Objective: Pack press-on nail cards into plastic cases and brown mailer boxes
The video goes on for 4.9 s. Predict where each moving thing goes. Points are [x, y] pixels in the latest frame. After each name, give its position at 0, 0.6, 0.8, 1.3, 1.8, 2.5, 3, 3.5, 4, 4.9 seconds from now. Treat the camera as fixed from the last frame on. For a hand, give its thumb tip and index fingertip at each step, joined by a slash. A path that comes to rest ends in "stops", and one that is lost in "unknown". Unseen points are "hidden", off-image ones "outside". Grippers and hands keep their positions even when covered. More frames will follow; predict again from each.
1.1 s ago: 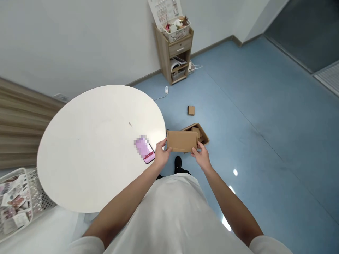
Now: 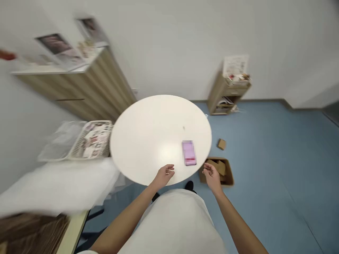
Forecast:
press-on nail card: hidden hidden hidden [77, 152] [81, 151] [80, 151] [88, 149] [138, 151] [148, 158] [131, 159]
left hand: [174, 172]/[174, 167] [101, 193]/[103, 186] [96, 191]/[98, 184] [84, 172]/[83, 167] [80, 156]/[86, 151] [83, 157]/[86, 149] [100, 155]/[92, 143] [135, 157]/[139, 150] [141, 163]/[144, 154] [129, 168]/[134, 152]
right hand: [204, 170]/[205, 165] [109, 188]/[109, 184] [109, 179]/[108, 176] [98, 164]/[96, 162] [87, 155]/[94, 149] [87, 152]/[92, 148] [97, 150]/[103, 144] [145, 154]/[148, 148] [155, 154]/[156, 157] [138, 168]/[144, 151]

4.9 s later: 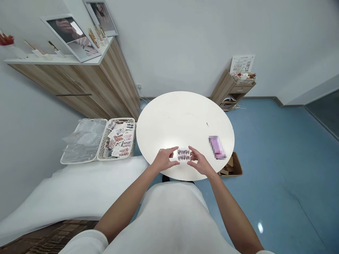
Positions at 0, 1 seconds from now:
press-on nail card: [184, 155] [193, 149]
left hand: [180, 163]/[180, 148] [189, 156]/[187, 144]
right hand: [189, 162]/[189, 147] [198, 157]/[196, 144]

